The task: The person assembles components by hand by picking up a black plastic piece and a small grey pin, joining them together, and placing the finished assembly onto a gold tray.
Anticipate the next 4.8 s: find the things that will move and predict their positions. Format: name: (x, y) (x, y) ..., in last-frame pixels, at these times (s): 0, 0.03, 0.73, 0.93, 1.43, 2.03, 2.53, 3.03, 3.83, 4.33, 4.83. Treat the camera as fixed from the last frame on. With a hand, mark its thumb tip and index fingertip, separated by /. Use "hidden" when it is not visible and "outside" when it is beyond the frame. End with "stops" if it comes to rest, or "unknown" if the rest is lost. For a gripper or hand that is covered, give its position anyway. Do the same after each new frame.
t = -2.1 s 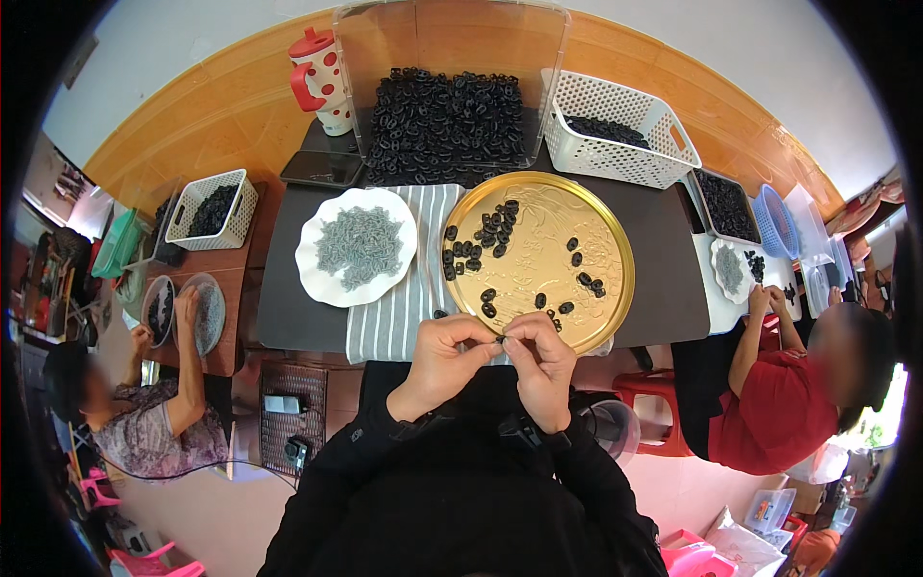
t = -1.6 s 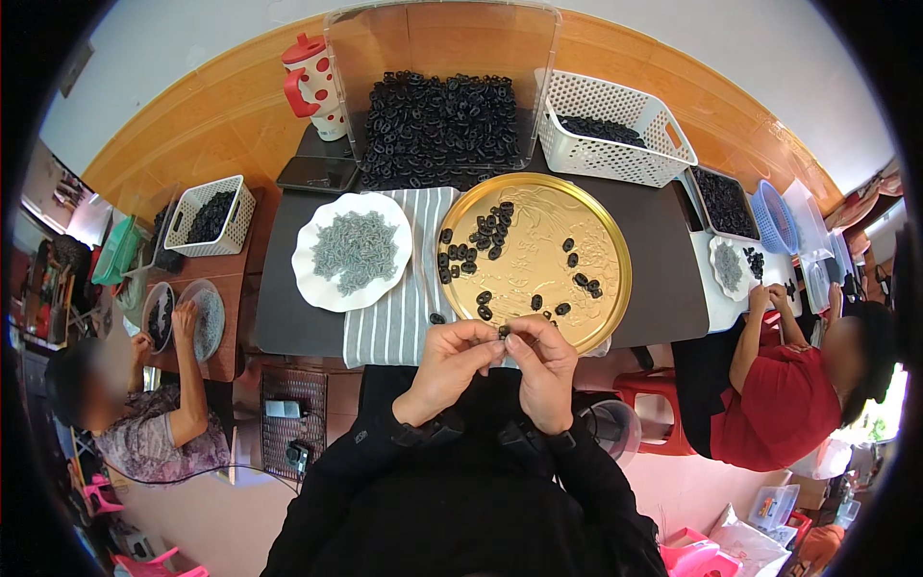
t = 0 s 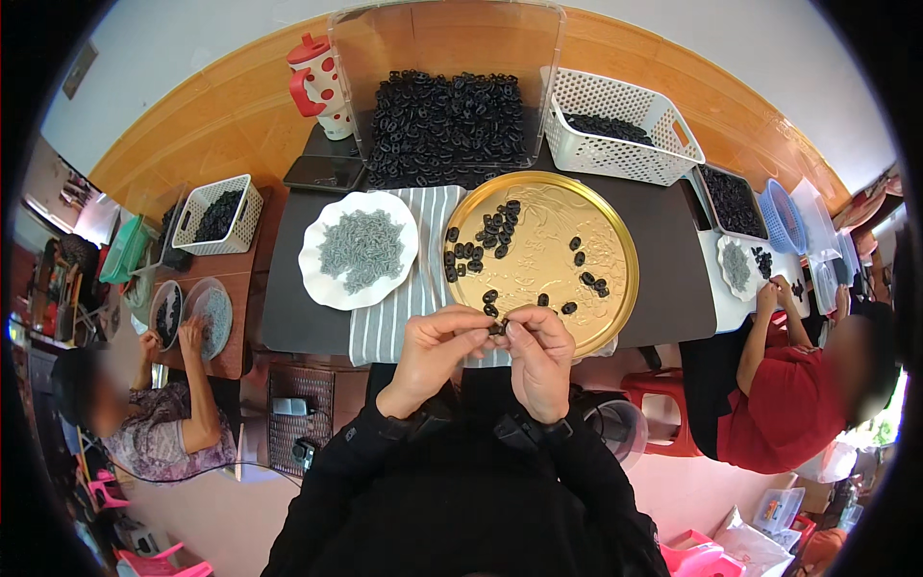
black oval plastic shell: hidden hidden (511, 332) (513, 334) (507, 335) (500, 333) (500, 335) (498, 340) (500, 343) (504, 350) (511, 350)
small black plastic insert: (496, 329) (497, 329) (491, 325) (486, 326) (488, 329) (495, 333) (499, 335) (498, 340) (500, 343) (504, 350) (511, 350)
left hand: (485, 336)/(493, 320) (484, 335)/(492, 319) (483, 331)/(495, 313) (482, 330)/(495, 314) (483, 332)/(492, 318) (488, 338)/(497, 319) (493, 347)/(500, 322) (501, 355)/(504, 322) (499, 356)/(503, 326) (503, 358)/(514, 334) (491, 358)/(501, 327)
right hand: (515, 326)/(512, 314) (515, 326)/(512, 314) (519, 336)/(520, 325) (521, 336)/(520, 326) (514, 337)/(514, 328) (510, 339)/(510, 330) (512, 340)/(513, 331) (512, 347)/(514, 339) (509, 353)/(515, 349) (509, 357)/(519, 356) (528, 339)/(525, 327)

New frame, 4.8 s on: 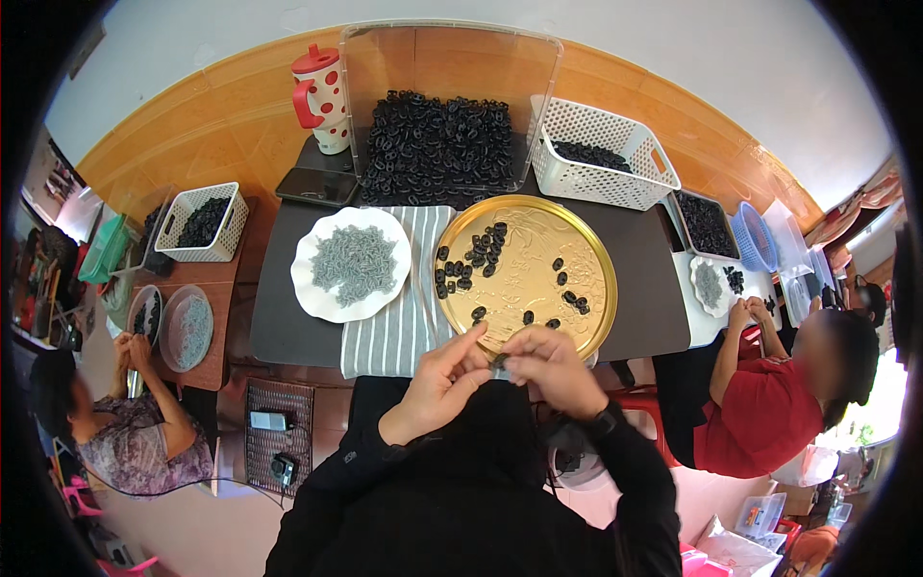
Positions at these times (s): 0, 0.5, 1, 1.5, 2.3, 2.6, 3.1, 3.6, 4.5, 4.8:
small black plastic insert: hidden hidden hidden hidden hidden hidden hidden (500, 292) (484, 339) (487, 340)
small grey pin: hidden hidden hidden hidden hidden (543, 324) (542, 339) (544, 340) (489, 337) (491, 338)
left hand: (483, 370)/(492, 341) (450, 365)/(455, 347) (446, 369)/(453, 352) (449, 368)/(455, 352) (466, 252)/(463, 246) (473, 248)/(473, 247) (486, 258)/(486, 255) (493, 296)/(501, 287) (478, 345)/(484, 327) (481, 345)/(486, 328)
right hand: (517, 352)/(514, 341) (520, 249)/(516, 243) (512, 272)/(510, 270) (495, 278)/(492, 272) (535, 291)/(531, 290) (551, 324)/(551, 323) (547, 341)/(547, 338) (547, 341)/(546, 336) (499, 336)/(495, 329) (500, 337)/(496, 331)

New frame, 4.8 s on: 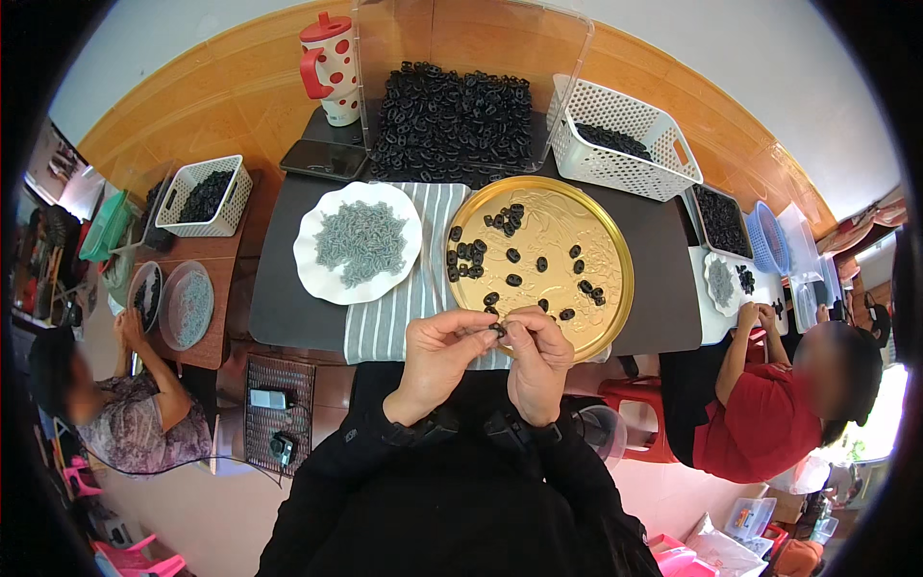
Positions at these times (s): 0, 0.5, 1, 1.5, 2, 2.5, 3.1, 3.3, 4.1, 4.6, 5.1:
small black plastic insert: (498, 329) (496, 332) (491, 329) (465, 328) (474, 331) (494, 333) (493, 329) (492, 329) (495, 327) (498, 331) (498, 336)
black oval plastic shell: (492, 299) (492, 299) (492, 299) (489, 299) (514, 311) (508, 323) (510, 320) (507, 321) (501, 325) (501, 329) (499, 336)
small grey pin: (502, 327) (499, 330) (495, 329) (470, 328) (479, 333) (500, 334) (499, 331) (497, 331) hidden hidden hidden
left hand: (491, 335)/(497, 317) (490, 340)/(495, 324) (487, 338)/(491, 317) (457, 335)/(463, 315) (469, 339)/(475, 320) (487, 340)/(492, 317) (489, 338)/(493, 316) (488, 337)/(492, 315) (489, 338)/(493, 316) (491, 342)/(496, 317) (492, 346)/(498, 323)
right hand: (511, 327)/(508, 320) (502, 330)/(504, 331) (515, 323)/(508, 315) (507, 310)/(501, 298) (523, 315)/(517, 303) (521, 324)/(515, 315) (521, 326)/(516, 314) (519, 325)/(517, 314) (511, 329)/(509, 319) (513, 335)/(509, 322) (511, 341)/(507, 331)

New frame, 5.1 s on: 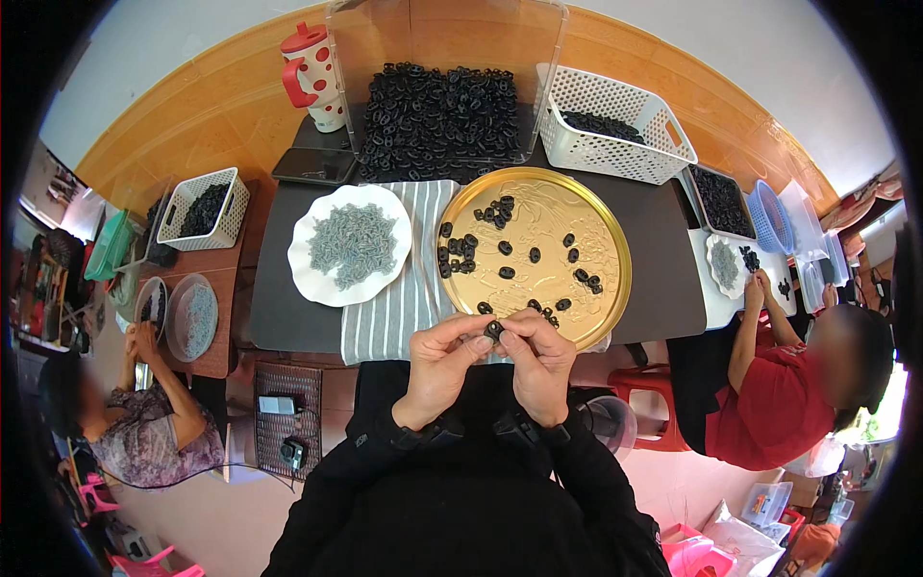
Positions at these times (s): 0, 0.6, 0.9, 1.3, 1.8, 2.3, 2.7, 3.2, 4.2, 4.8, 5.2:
small black plastic insert: (493, 330) (493, 337) (502, 335) (647, 70) hidden hidden hidden hidden hidden hidden hidden
black oval plastic shell: (493, 330) (493, 337) (502, 335) (647, 70) hidden hidden hidden hidden hidden hidden hidden
black oval plastic piece: (485, 307) (485, 307) (485, 307) (485, 307) (485, 307) (485, 307) (485, 307) (485, 307) (484, 304) (450, 303) (445, 306)
left hand: (488, 341)/(493, 317) (488, 345)/(493, 324) (492, 343)/(498, 317) (464, 337)/(468, 315) (455, 343)/(460, 326) (465, 337)/(470, 320) (464, 331)/(469, 316) (462, 331)/(466, 317) (479, 309)/(486, 299) (453, 309)/(460, 297) (440, 320)/(445, 310)
right hand: (506, 335)/(501, 324) (504, 340)/(501, 334) (520, 332)/(517, 325) (643, 118)/(634, 116) (512, 253)/(514, 242) (518, 267)/(510, 260) (502, 238)/(487, 227) (535, 267)/(531, 261) (548, 318)/(549, 316) (601, 301)/(600, 296) (611, 299)/(610, 297)

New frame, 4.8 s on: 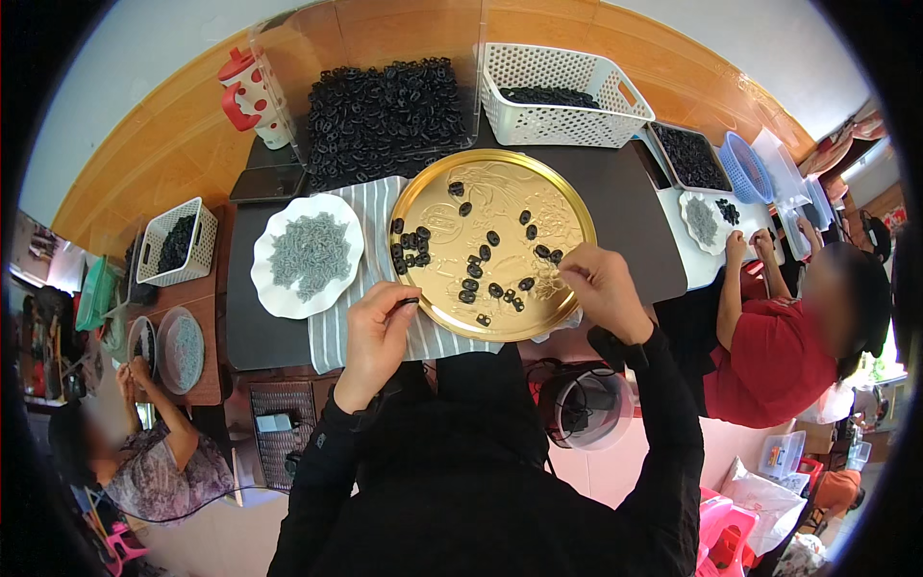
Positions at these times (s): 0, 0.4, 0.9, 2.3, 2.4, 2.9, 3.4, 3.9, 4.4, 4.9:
black oval plastic piece: (410, 300) (405, 303) (400, 306) (400, 306) (400, 306) (400, 306) (400, 306) (398, 312) (421, 322) (410, 312)
left hand: (412, 305)/(417, 292) (404, 318)/(407, 307) (366, 310)/(365, 294) (325, 276)/(328, 268) (377, 279)/(383, 269) (410, 284)/(420, 269) (386, 310)/(388, 298) (401, 318)/(396, 308) (425, 331)/(430, 313) (409, 320)/(417, 307)
right hand: (566, 275)/(563, 270) (577, 272)/(577, 270) (563, 278)/(566, 276) (533, 327)/(532, 322) (531, 327)/(532, 324) (528, 329)/(529, 326) (522, 325)/(524, 321) (498, 315)/(504, 308) (511, 322)/(520, 315) (522, 314)/(524, 309)

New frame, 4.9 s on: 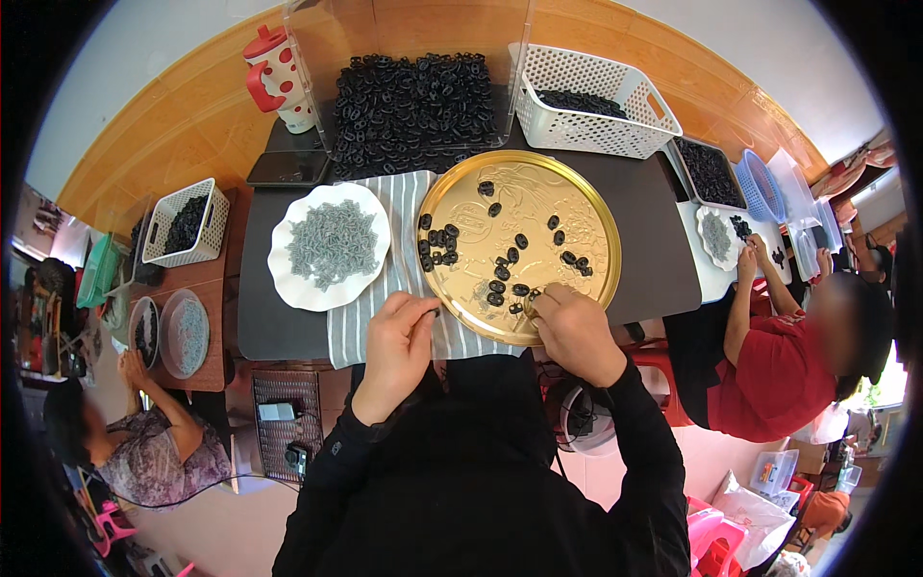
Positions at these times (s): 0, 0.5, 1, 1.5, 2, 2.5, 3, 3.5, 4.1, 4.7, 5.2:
small black plastic insert: (515, 307) (505, 303) (496, 299) (486, 295) (491, 300) (494, 303) (491, 307) (499, 323) (495, 326) stops
left hand: (433, 318)/(442, 305) (507, 319)/(510, 309) (502, 311)/(506, 303) (478, 302)/(485, 292) (486, 302)/(486, 298) (480, 303)/(481, 294) (486, 311)/(488, 295) (492, 329)/(497, 305) (488, 330)/(491, 306) (489, 336)/(492, 314) (487, 336)/(489, 314)
right hand: (545, 319)/(547, 314) (533, 316)/(534, 307) (554, 310)/(554, 302) (528, 312)/(530, 303) (528, 317)/(530, 308) (545, 298)/(542, 292) (532, 309)/(531, 302) (509, 315)/(504, 314) (508, 319)/(503, 320) (504, 327)/(510, 330) (511, 314)/(511, 315)

